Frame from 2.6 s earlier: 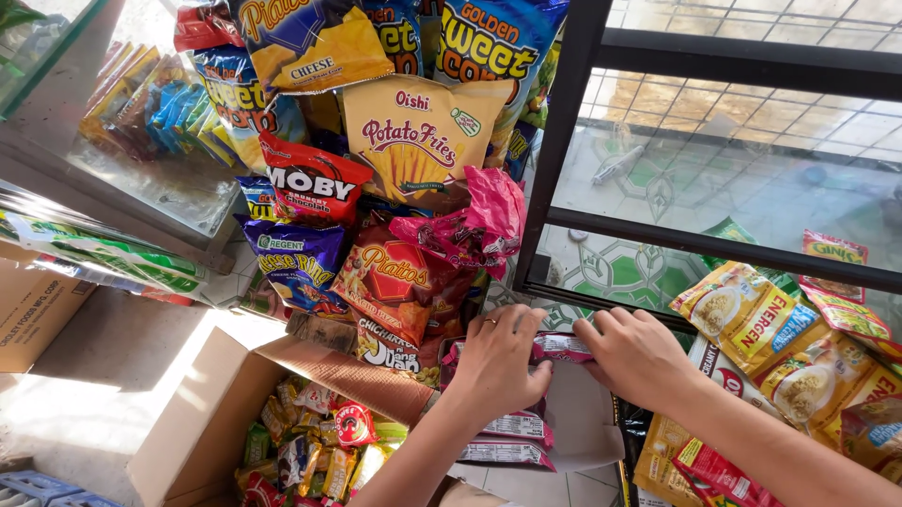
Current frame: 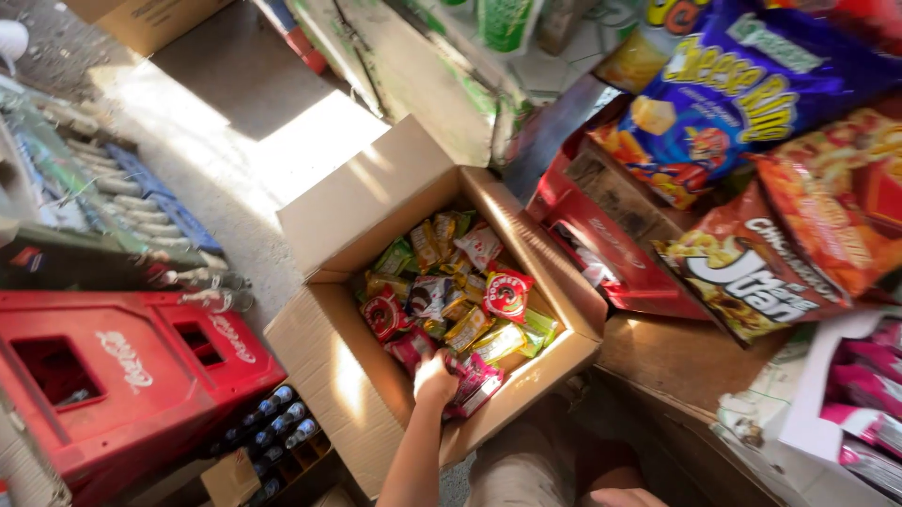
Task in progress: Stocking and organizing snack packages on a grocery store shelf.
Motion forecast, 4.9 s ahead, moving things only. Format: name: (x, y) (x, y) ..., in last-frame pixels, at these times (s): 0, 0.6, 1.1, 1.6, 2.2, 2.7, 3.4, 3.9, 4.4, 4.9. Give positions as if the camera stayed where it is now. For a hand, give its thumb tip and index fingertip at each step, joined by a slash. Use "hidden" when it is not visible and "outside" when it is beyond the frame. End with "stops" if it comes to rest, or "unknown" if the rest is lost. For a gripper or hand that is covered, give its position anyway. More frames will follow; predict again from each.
pink wafer snack packet: (417, 352) (500, 338) outside outside outside outside outside outside stops
left hand: (455, 376)/(447, 349) (487, 334)/(486, 326) outside outside outside outside outside outside outside outside

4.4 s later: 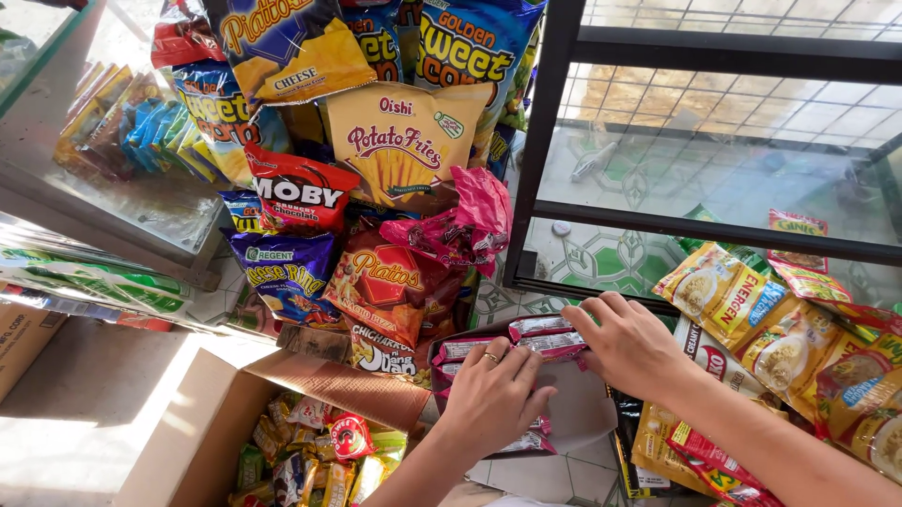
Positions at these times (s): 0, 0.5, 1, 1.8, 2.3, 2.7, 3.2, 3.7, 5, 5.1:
pink wafer snack packet: hidden hidden hidden outside outside (351, 502) (390, 477) (547, 414) (556, 371) (558, 372)
left hand: (550, 393)/(534, 355) (545, 394)/(533, 358) (300, 442)/(299, 431) outside outside outside outside/(334, 485) (523, 471)/(495, 386) (556, 464)/(539, 397) (555, 464)/(537, 399)
right hand: (588, 361)/(564, 308) (585, 368)/(561, 303) (532, 456)/(515, 408) outside outside outside outside (560, 459)/(532, 420) (589, 388)/(544, 374) (594, 389)/(550, 380)

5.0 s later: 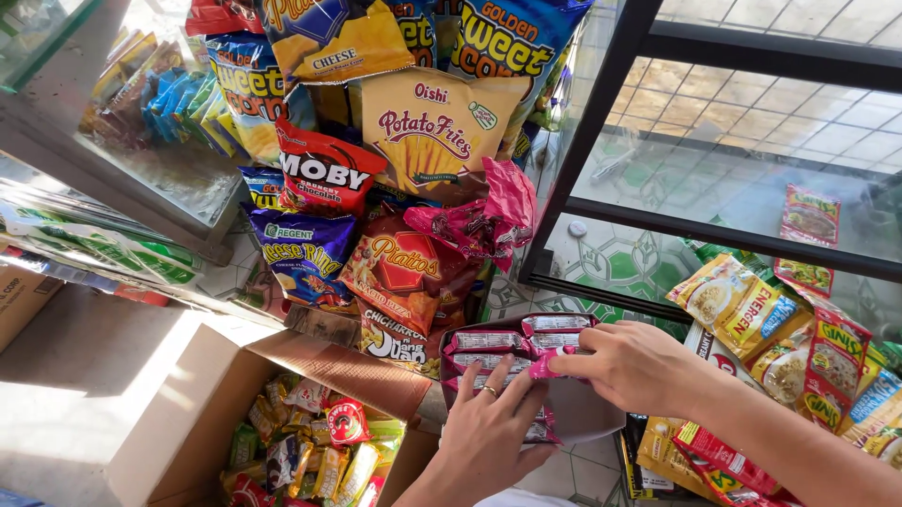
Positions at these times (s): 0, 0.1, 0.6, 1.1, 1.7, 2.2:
pink wafer snack packet: (555, 365) (558, 366) (558, 365) (567, 363) (581, 369) (574, 360)
left hand: (552, 452)/(540, 387) (552, 451)/(538, 388) (552, 450)/(539, 387) (558, 450)/(551, 393) (575, 453)/(558, 374) (578, 456)/(559, 369)
right hand: (590, 380)/(547, 364) (594, 382)/(552, 371) (581, 381)/(544, 358) (578, 380)/(568, 365) (608, 377)/(575, 318) (602, 379)/(563, 310)

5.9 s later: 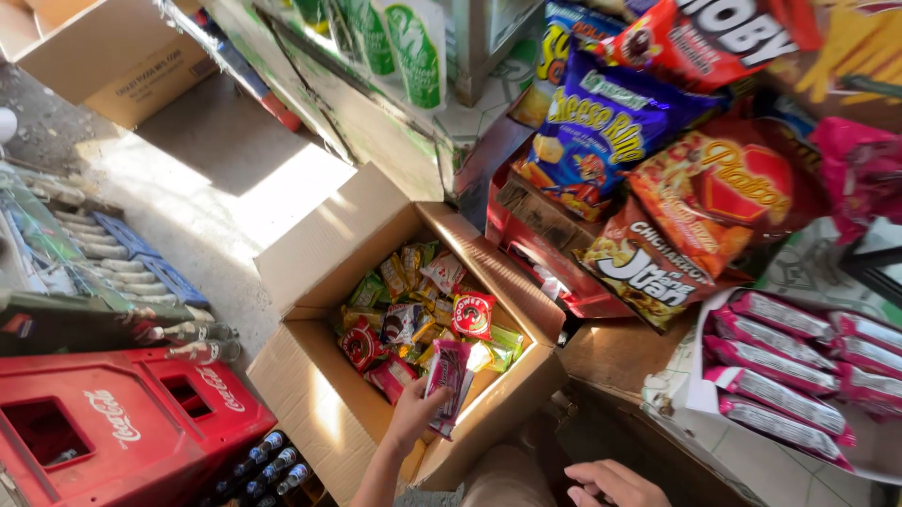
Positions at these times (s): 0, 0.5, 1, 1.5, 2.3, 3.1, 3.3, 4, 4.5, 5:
pink wafer snack packet: (448, 380) (745, 465) outside outside outside outside outside outside outside outside
pink wafer snack packet: (451, 403) (715, 502) (791, 463) (872, 422) (880, 417) (874, 415) (871, 415) (882, 418) outside outside
left hand: (451, 394)/(451, 386) (672, 472)/(695, 439) outside (872, 446)/(844, 416) (894, 453)/(876, 419) (889, 451)/(874, 415) (887, 450)/(872, 415) (877, 452)/(893, 413) outside/(884, 370) outside
right hand: (572, 492)/(573, 466) outside/(855, 493) outside outside outside/(901, 423) outside outside outside/(892, 434) outside outside

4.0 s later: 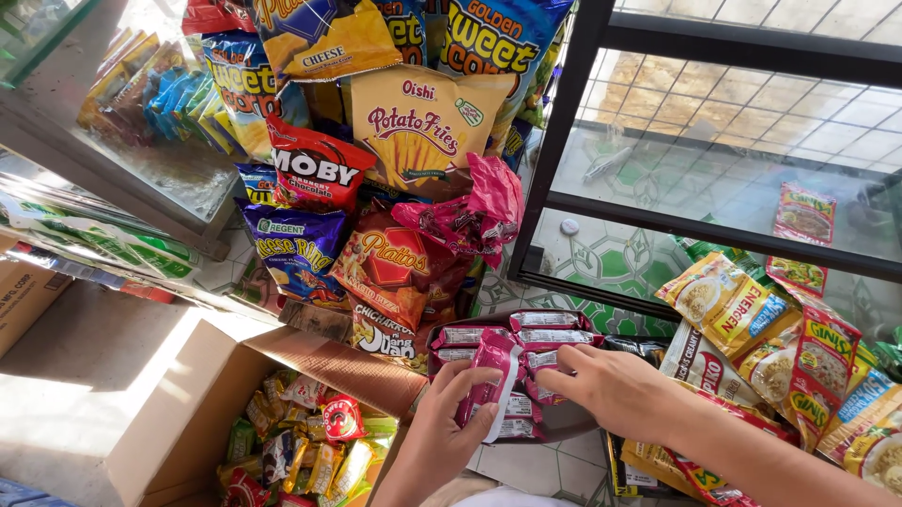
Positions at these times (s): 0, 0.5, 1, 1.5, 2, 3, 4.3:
pink wafer snack packet: (490, 382) (501, 353) (566, 360) (567, 366) (566, 402) (559, 422) (562, 420)
left hand: (494, 409)/(496, 374) (517, 374)/(491, 344) (532, 374)/(521, 347) (572, 409)/(553, 350) (560, 427)/(548, 375) (533, 460)/(530, 434) (534, 453)/(523, 426)
right hand: (582, 398)/(542, 380) (566, 389)/(558, 362) (585, 370)/(565, 347) (580, 383)/(565, 335) (573, 425)/(547, 375) (584, 441)/(550, 425) (587, 450)/(567, 431)

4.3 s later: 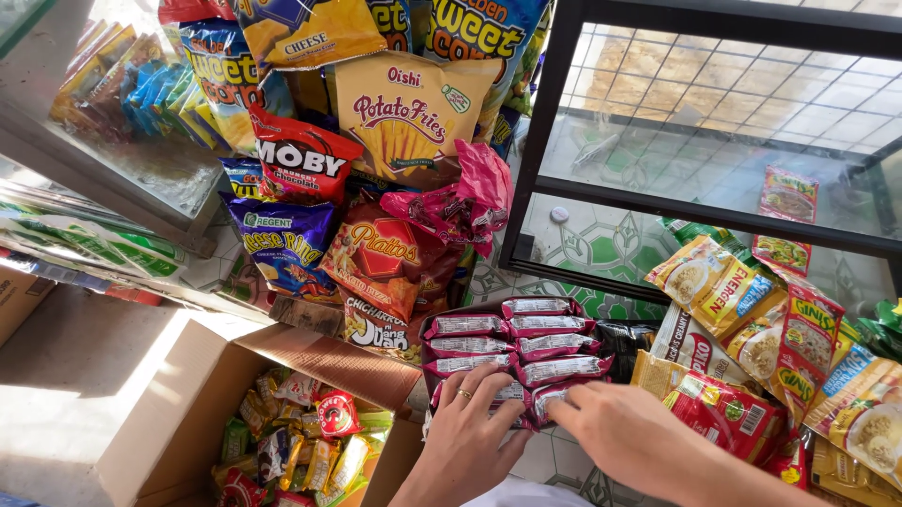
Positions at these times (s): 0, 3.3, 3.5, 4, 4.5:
white snack display box: (513, 365) (613, 279) (625, 243) (608, 211) (590, 209)
pink wafer snack packet: (550, 324) (625, 208) (643, 167) (619, 148) (595, 146)
pink wafer snack packet: (555, 345) (647, 219) (660, 182) (636, 157) (614, 152)
pink wafer snack packet: (562, 370) (667, 238) (676, 201) (653, 169) (631, 161)
pink wafer snack packet: (555, 403) (685, 261) (692, 225) (667, 184) (647, 173)
left hand: (528, 436)/(517, 410) (544, 301)/(531, 280) (573, 296)/(539, 266) (567, 285)/(523, 263) (590, 303)/(560, 279)
right hand: (580, 430)/(560, 412) (680, 184)/(660, 183) (682, 144)/(657, 160) (663, 124)/(643, 140) (665, 148)/(659, 152)

